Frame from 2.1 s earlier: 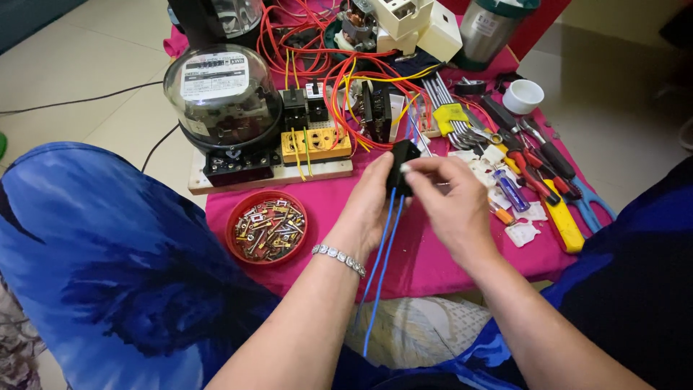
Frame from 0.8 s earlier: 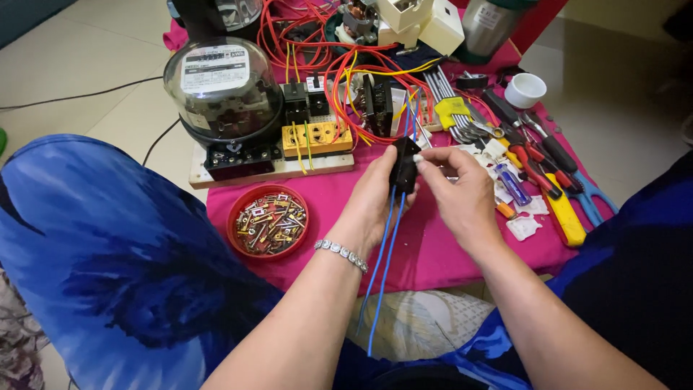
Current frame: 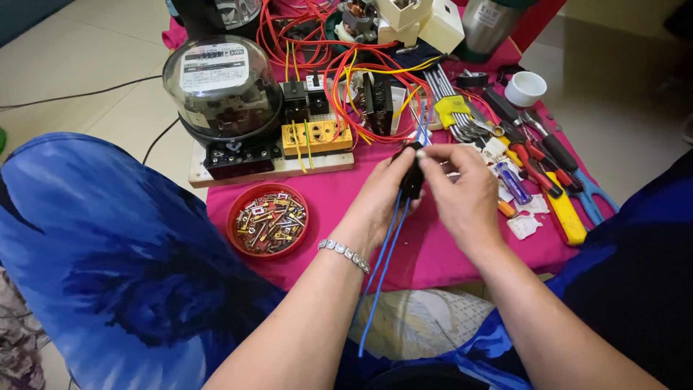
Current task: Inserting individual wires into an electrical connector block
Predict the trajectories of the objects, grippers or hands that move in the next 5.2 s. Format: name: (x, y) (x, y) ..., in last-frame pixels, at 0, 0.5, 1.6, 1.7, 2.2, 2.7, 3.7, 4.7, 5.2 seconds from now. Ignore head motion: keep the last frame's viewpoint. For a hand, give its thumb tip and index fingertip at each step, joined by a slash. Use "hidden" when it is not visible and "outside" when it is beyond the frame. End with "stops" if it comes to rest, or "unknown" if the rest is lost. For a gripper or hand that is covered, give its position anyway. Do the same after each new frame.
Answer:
small white cleaning wad: (420, 155) (431, 150) (430, 157) (429, 157) (440, 164) (439, 170) hidden (445, 166) (445, 166)
left hand: (412, 147)/(411, 159) (416, 157)/(411, 168) (422, 160)/(414, 169) (424, 161)/(414, 168) (435, 169)/(421, 171) (434, 171)/(421, 173) (434, 173)/(419, 170) (431, 168)/(413, 163) (436, 159)/(420, 162)
right hand: (424, 164)/(424, 155) (434, 156)/(434, 149) (432, 163)/(431, 153) (435, 165)/(433, 154) (446, 162)/(440, 154) (443, 164)/(438, 159) (442, 161)/(433, 159) (446, 155)/(440, 159) (449, 155)/(446, 154)

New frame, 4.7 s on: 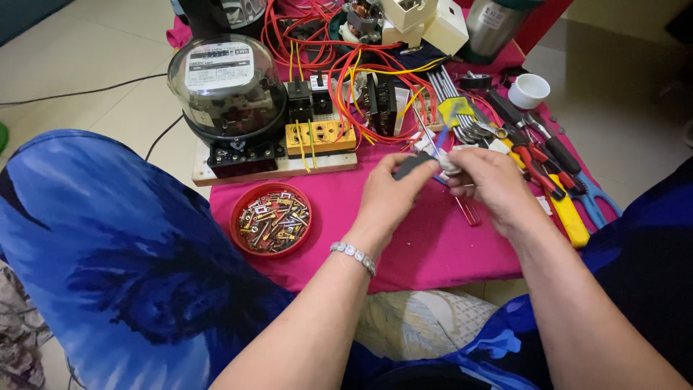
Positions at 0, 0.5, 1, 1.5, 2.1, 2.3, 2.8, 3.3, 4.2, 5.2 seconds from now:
black breaker switch with blue wires: (414, 166) (418, 175) (419, 174) (426, 180) (425, 180) (432, 182) (428, 180) (433, 181) (406, 162) (405, 169)
small white cleaning wad: (448, 165) (449, 165) (438, 162) (446, 163) (448, 158) (450, 160) (449, 157) (447, 151) (443, 139) (406, 169)
left hand: (435, 166)/(416, 162) (440, 157)/(424, 161) (425, 152)/(412, 158) (436, 155)/(429, 154) (433, 157)/(426, 155) (442, 160)/(435, 156) (437, 156)/(430, 153) (444, 159)/(435, 151) (386, 135)/(415, 152) (392, 144)/(410, 169)
right hand: (450, 154)/(443, 158) (453, 154)/(449, 153) (443, 159)/(439, 153) (451, 154)/(450, 159) (455, 142)/(454, 152) (453, 150)/(452, 158) (454, 141)/(455, 150) (449, 146)/(452, 155) (449, 143)/(453, 133) (412, 171)/(411, 162)

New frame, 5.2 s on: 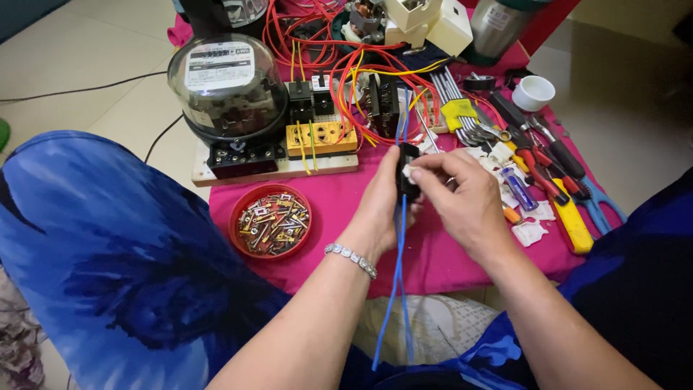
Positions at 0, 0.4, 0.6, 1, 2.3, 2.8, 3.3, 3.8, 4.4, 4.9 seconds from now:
black breaker switch with blue wires: (408, 172) (404, 166) (413, 168) (414, 171) (415, 172) (374, 140) (374, 144) (362, 131) (334, 97) (318, 89)
small white cleaning wad: (409, 172) (406, 176) (433, 164) (431, 161) (428, 157) (446, 159) (415, 215) hidden hidden hidden
left hand: (395, 147)/(413, 172) (387, 141)/(403, 166) (396, 136)/(416, 165) (407, 137)/(408, 158) (399, 141)/(413, 170) (345, 120)/(383, 113) (351, 116)/(374, 128) (340, 101)/(364, 115) (318, 98)/(324, 106) (310, 135)/(298, 134)
right hand: (415, 175)/(414, 165) (411, 179)/(410, 168) (438, 167)/(436, 158) (436, 159)/(436, 152) (432, 152)/(434, 141) (454, 155)/(449, 150) (402, 179)/(392, 199) (375, 208)/(375, 214) (352, 160)/(357, 171) (328, 141)/(333, 154)

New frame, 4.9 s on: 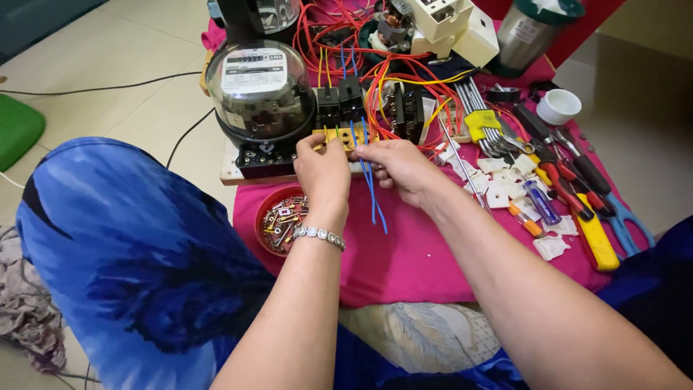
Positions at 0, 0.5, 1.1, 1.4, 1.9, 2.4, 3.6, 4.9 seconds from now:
black breaker switch with yellow wires: (328, 106) (324, 103) (346, 101) (389, 85) (505, 111) (487, 158) (452, 162) (440, 177)
left hand: (336, 139)/(322, 138) (331, 132)/(340, 137) (386, 137)/(384, 138) (433, 161)/(431, 148) (445, 147)/(445, 145) (396, 167)/(362, 170) (413, 157)/(412, 174) (420, 148)/(446, 173)
right hand: (353, 146)/(358, 159) (367, 149)/(371, 167) (400, 131)/(389, 150) (412, 89)/(391, 147) (505, 121)/(524, 154) (484, 165)/(507, 194) (450, 175)/(460, 196) (433, 191)/(436, 175)

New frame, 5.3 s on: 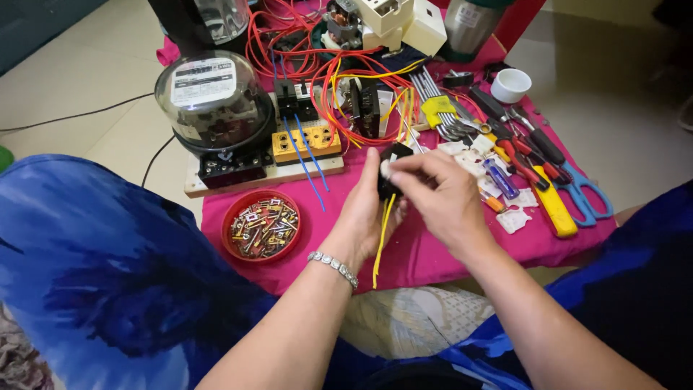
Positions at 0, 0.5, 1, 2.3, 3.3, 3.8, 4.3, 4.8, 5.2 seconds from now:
black breaker switch with yellow wires: (394, 169) (386, 169) (390, 171) (381, 162) (397, 172) (412, 181) (406, 173) (409, 168) (416, 173)
small white cleaning wad: (387, 169) (382, 181) (382, 179) (393, 177) (402, 169) (426, 159) (428, 160) (436, 154) (439, 157)
left hand: (370, 150)/(397, 172) (360, 148)/(391, 170) (365, 150)/(392, 175) (351, 141)/(381, 167) (376, 145)/(395, 173) (395, 150)/(412, 172) (418, 162)/(410, 147) (442, 182)/(407, 146) (442, 197)/(416, 152)
right hand: (393, 180)/(392, 168) (389, 189)/(387, 177) (388, 187)/(387, 175) (397, 184)/(395, 175) (406, 174)/(404, 159) (433, 164)/(430, 151) (434, 159)/(430, 150) (436, 149)/(438, 143) (440, 153)/(440, 147)

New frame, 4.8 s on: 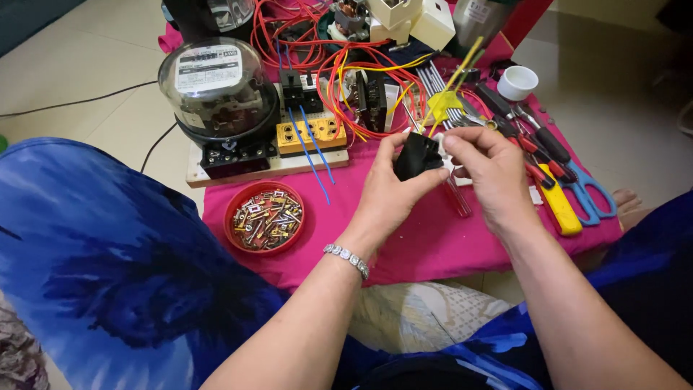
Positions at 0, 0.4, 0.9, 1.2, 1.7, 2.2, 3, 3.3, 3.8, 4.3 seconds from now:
black breaker switch with yellow wires: (417, 158) (424, 164) (425, 168) (429, 168) (424, 168) (423, 180) (396, 171) (414, 181) stops
small white cleaning wad: (444, 145) (447, 148) (448, 155) (454, 155) (445, 155) (425, 162) (394, 174) (414, 163) (423, 159) (416, 163)
left hand: (450, 173)/(415, 136) (450, 189)/(424, 143) (439, 191)/(427, 143) (443, 192)/(433, 138) (438, 191)/(427, 143) (452, 195)/(426, 175) (378, 150)/(391, 165) (402, 156)/(412, 164) (401, 161)/(411, 153) (395, 152)/(407, 164)
right hand: (445, 140)/(447, 134) (449, 144)/(449, 139) (448, 147)/(445, 141) (454, 146)/(451, 142) (447, 148)/(446, 144) (431, 162)/(430, 151) (401, 173)/(399, 164) (419, 165)/(418, 154) (427, 160)/(426, 151) (420, 166)/(418, 155)

